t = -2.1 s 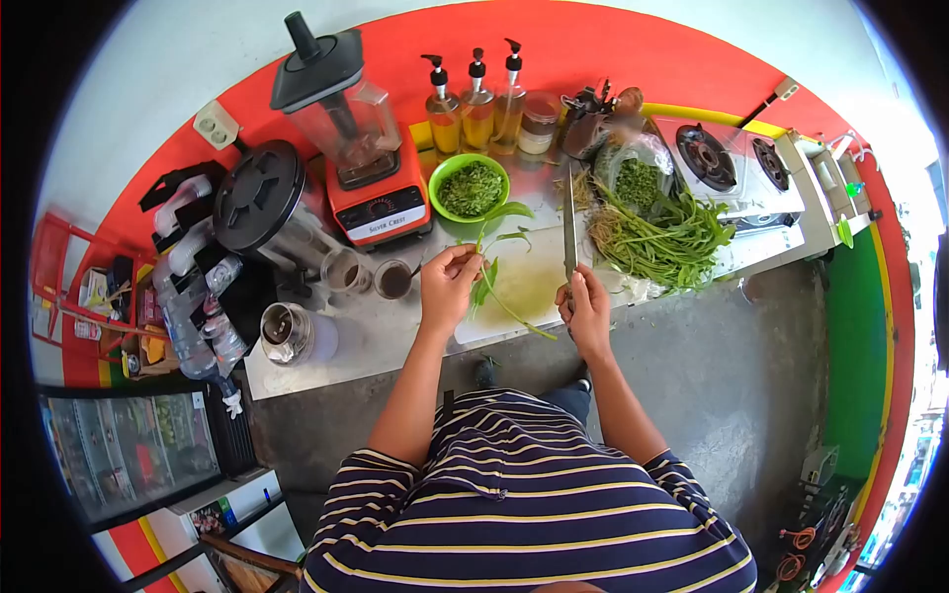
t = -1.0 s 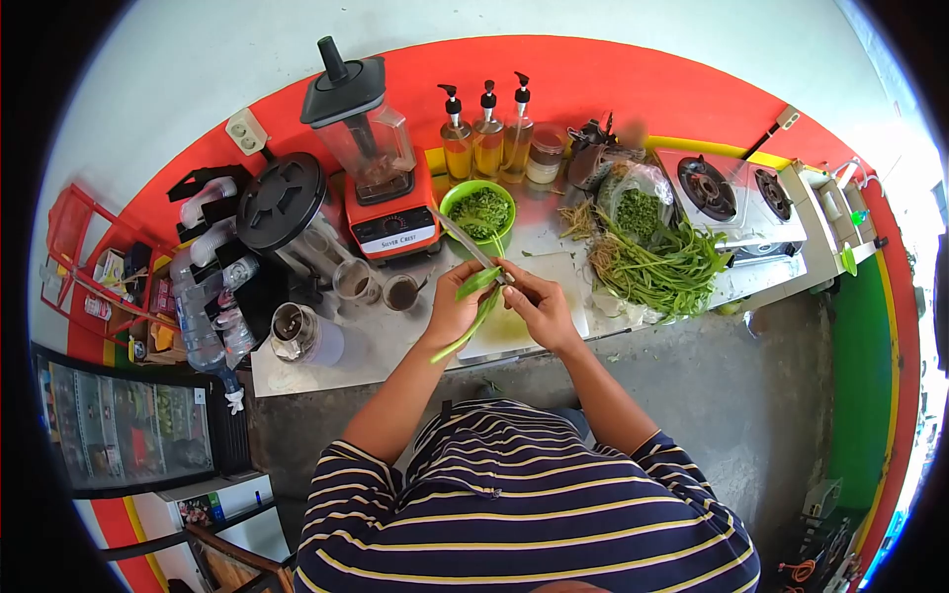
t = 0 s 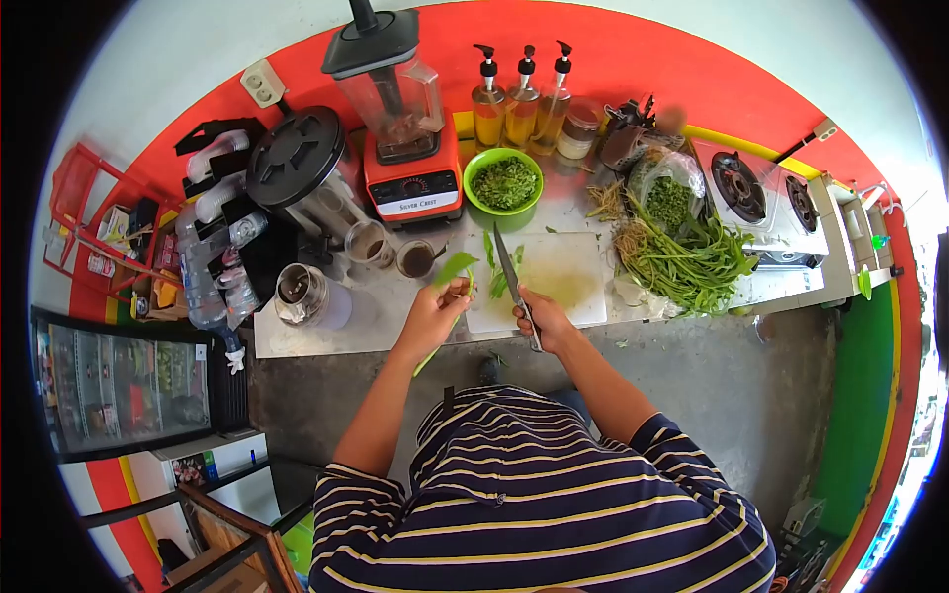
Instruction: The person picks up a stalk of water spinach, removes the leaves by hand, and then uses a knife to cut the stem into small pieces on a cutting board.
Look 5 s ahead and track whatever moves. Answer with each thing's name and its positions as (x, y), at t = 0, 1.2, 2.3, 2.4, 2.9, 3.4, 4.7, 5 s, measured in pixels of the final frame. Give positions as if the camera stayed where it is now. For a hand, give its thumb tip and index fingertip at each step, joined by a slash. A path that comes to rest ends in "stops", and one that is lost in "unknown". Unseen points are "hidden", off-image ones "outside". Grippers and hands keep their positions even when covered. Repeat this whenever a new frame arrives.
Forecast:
kitchen knife: (512, 279) (506, 255) (510, 250) (544, 239) (498, 277) (582, 281) (552, 281) (557, 254)
water spinach stalk: (448, 304) (516, 279) (506, 286) (496, 298) (449, 308) (539, 281) (552, 292) (522, 269)
left hand: (467, 296)/(473, 283) (520, 296)/(529, 294) (507, 285)/(509, 298) (496, 288)/(501, 301) (449, 310)/(458, 297) (537, 284)/(540, 272) (531, 297)/(528, 291) (520, 256)/(523, 253)
right hand: (523, 281)/(519, 295) (537, 301)/(530, 270) (526, 282)/(526, 254) (545, 270)/(545, 244) (509, 288)/(508, 278) (582, 307)/(581, 288) (568, 306)/(576, 304) (573, 292)/(576, 290)

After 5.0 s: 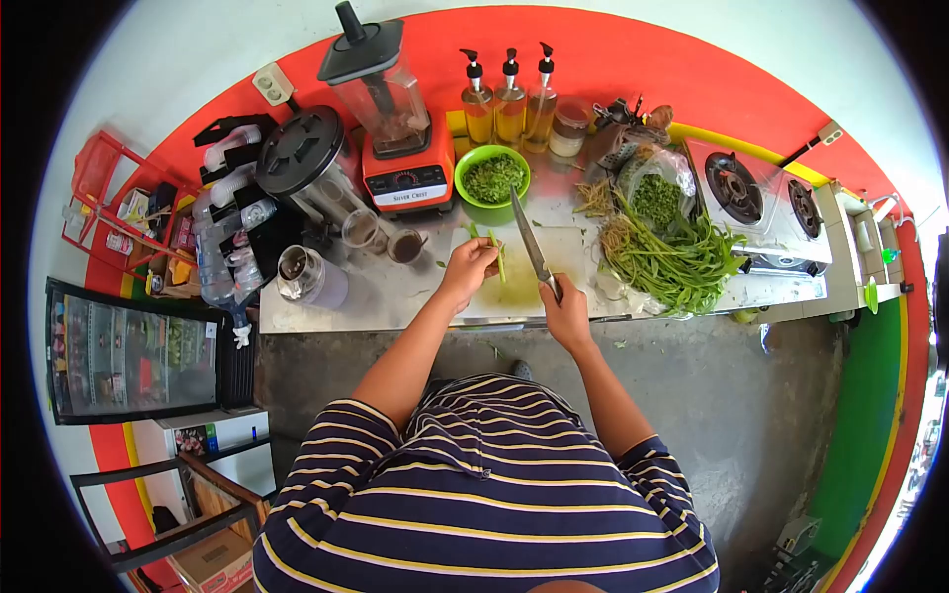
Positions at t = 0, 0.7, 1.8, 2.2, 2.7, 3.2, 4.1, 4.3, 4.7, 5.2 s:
kitchen knife: (531, 245) (456, 242) (450, 243) (453, 236) (430, 227) (412, 215) (500, 270) (552, 263) (609, 288) (598, 278)
water spinach stalk: (498, 258) (458, 207) (459, 212) (460, 215) (444, 232) (440, 229) (502, 307) (513, 293) (550, 267) (552, 272)
left hand: (496, 246)/(500, 243) (457, 195)/(461, 186) (461, 203)/(465, 196) (453, 195)/(463, 199) (432, 204)/(439, 213) (421, 213)/(438, 211) (507, 305)/(503, 309) (515, 309)/(509, 311) (555, 271)/(551, 265) (563, 281)/(564, 277)
right hand: (544, 281)/(549, 280) (485, 279)/(497, 257) (481, 280)/(492, 256) (484, 271)/(493, 248) (463, 266)/(468, 242) (450, 256)/(452, 230) (531, 302)/(533, 274) (565, 297)/(573, 276) (614, 320)/(625, 306) (605, 304)/(608, 298)

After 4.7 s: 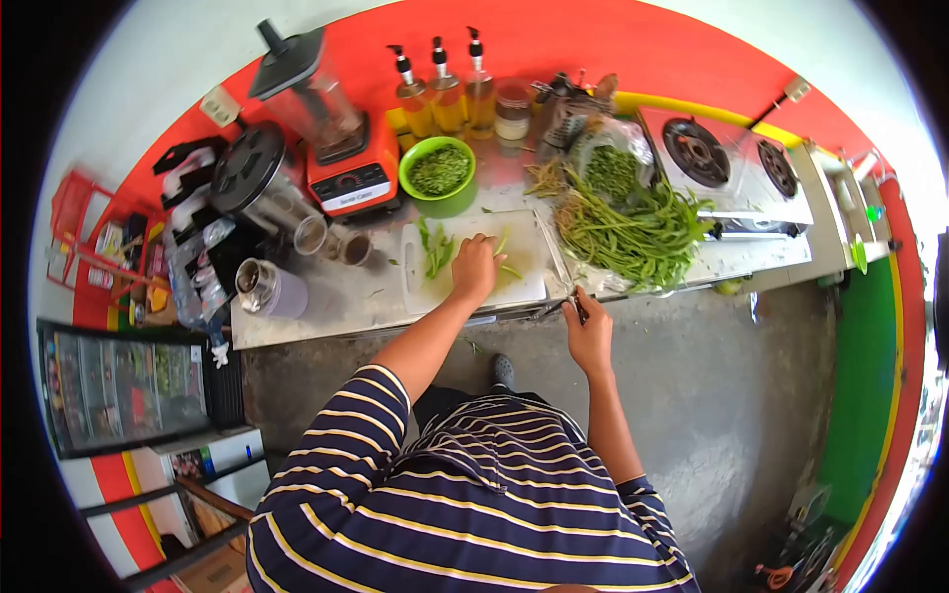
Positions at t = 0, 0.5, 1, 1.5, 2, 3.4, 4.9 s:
kitchen knife: (560, 267) (547, 257) (468, 264) (441, 261) (445, 267) (424, 255) (433, 260)
water spinach stalk: (498, 252) (498, 257) (456, 236) (448, 234) (451, 240) (436, 234) (451, 251)
left hand: (504, 255)/(500, 250) (510, 264)/(511, 260) (456, 230)/(458, 228) (447, 228)/(448, 227) (449, 233)/(453, 230) (438, 228)/(443, 221) (439, 234)/(447, 238)
right hand: (568, 300)/(581, 284) (556, 284)/(561, 278) (497, 288)/(499, 271) (485, 292)/(491, 266) (485, 295)/(489, 269) (467, 283)/(470, 257) (477, 292)/(479, 268)

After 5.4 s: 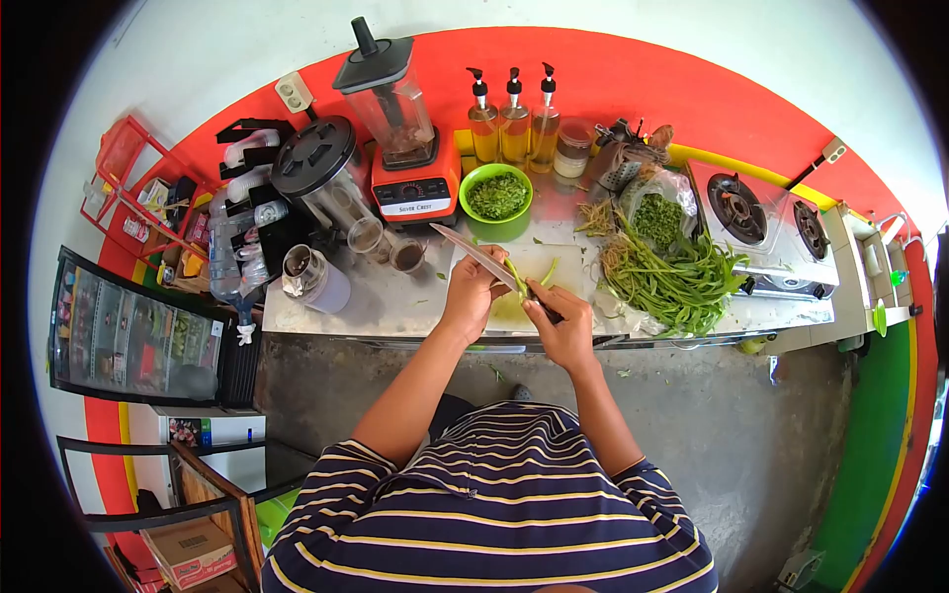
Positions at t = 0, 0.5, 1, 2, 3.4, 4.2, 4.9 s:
kitchen knife: (492, 267) (506, 258) (497, 277) (546, 277) (550, 286) (544, 280) (539, 279)
water spinach stalk: (515, 274) (531, 276) (526, 286) (471, 293) (534, 294) stops
left hand: (501, 249)/(507, 252) (515, 265)/(529, 260) (531, 297)/(531, 296) (476, 291)/(475, 289) (529, 299)/(537, 291) (528, 299)/(538, 291) (521, 304)/(524, 305)
right hand: (527, 301)/(532, 279) (532, 296)/(539, 273) (534, 316)/(537, 287) (545, 307)/(552, 298) (553, 318)/(565, 324) (546, 315)/(562, 313) (544, 317)/(553, 306)

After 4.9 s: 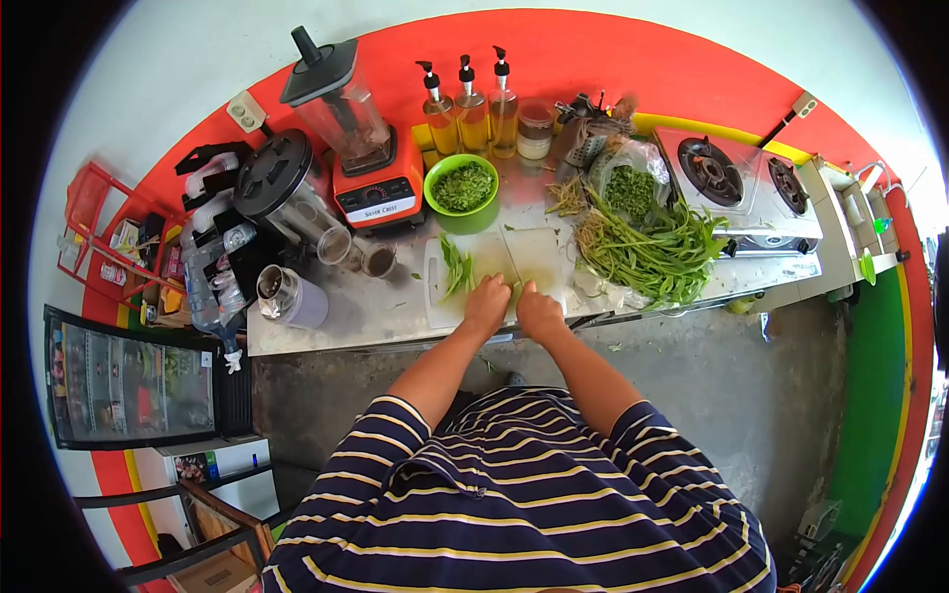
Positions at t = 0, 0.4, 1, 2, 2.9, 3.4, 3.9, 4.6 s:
kitchen knife: (515, 267) (515, 268) (513, 279) (509, 280) (503, 271) (502, 278) (499, 277) (493, 280)
water spinach stalk: (510, 285) (510, 286) (505, 292) (501, 291) (500, 291) (495, 290) (496, 290) (450, 292)
left hand: (499, 295)/(503, 295) (500, 292)/(500, 294) (497, 290)/(504, 288) (498, 288)/(500, 284) (496, 291)/(498, 290) (496, 295)/(493, 289) (497, 292)/(495, 288) (452, 290)/(450, 287)
right hand: (525, 305)/(533, 292) (525, 310)/(533, 296) (519, 322)/(528, 308) (517, 326)/(526, 311) (514, 313)/(523, 297) (512, 321)/(520, 307) (510, 318)/(517, 304) (501, 317)/(515, 311)

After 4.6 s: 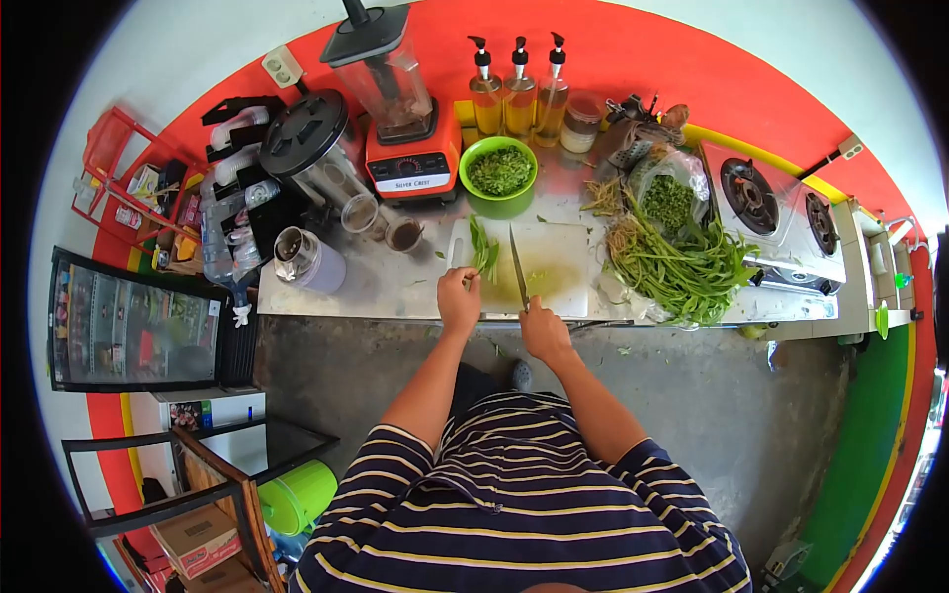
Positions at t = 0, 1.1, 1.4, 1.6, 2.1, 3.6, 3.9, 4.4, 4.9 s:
kitchen knife: (519, 271) (554, 271) (544, 270) (543, 265) (540, 265) (531, 269) (529, 272) (525, 267) (522, 265)
water spinach stalk: (473, 277) (525, 282) (523, 271) (529, 272) (526, 275) (513, 281) (509, 286) (512, 283) (513, 279)
left hand: (476, 276)/(474, 271) (509, 293)/(527, 278) (510, 288)/(523, 269) (510, 290)/(523, 273) (508, 293)/(520, 277) (501, 292)/(510, 280) stops
right hand: (522, 310)/(536, 305) (557, 309)/(571, 308) (546, 308)/(560, 309) (547, 303)/(560, 302) (548, 307)/(556, 297) (531, 317)/(542, 307) (528, 322)/(539, 309) (526, 314)/(537, 303) (526, 314)/(537, 298)

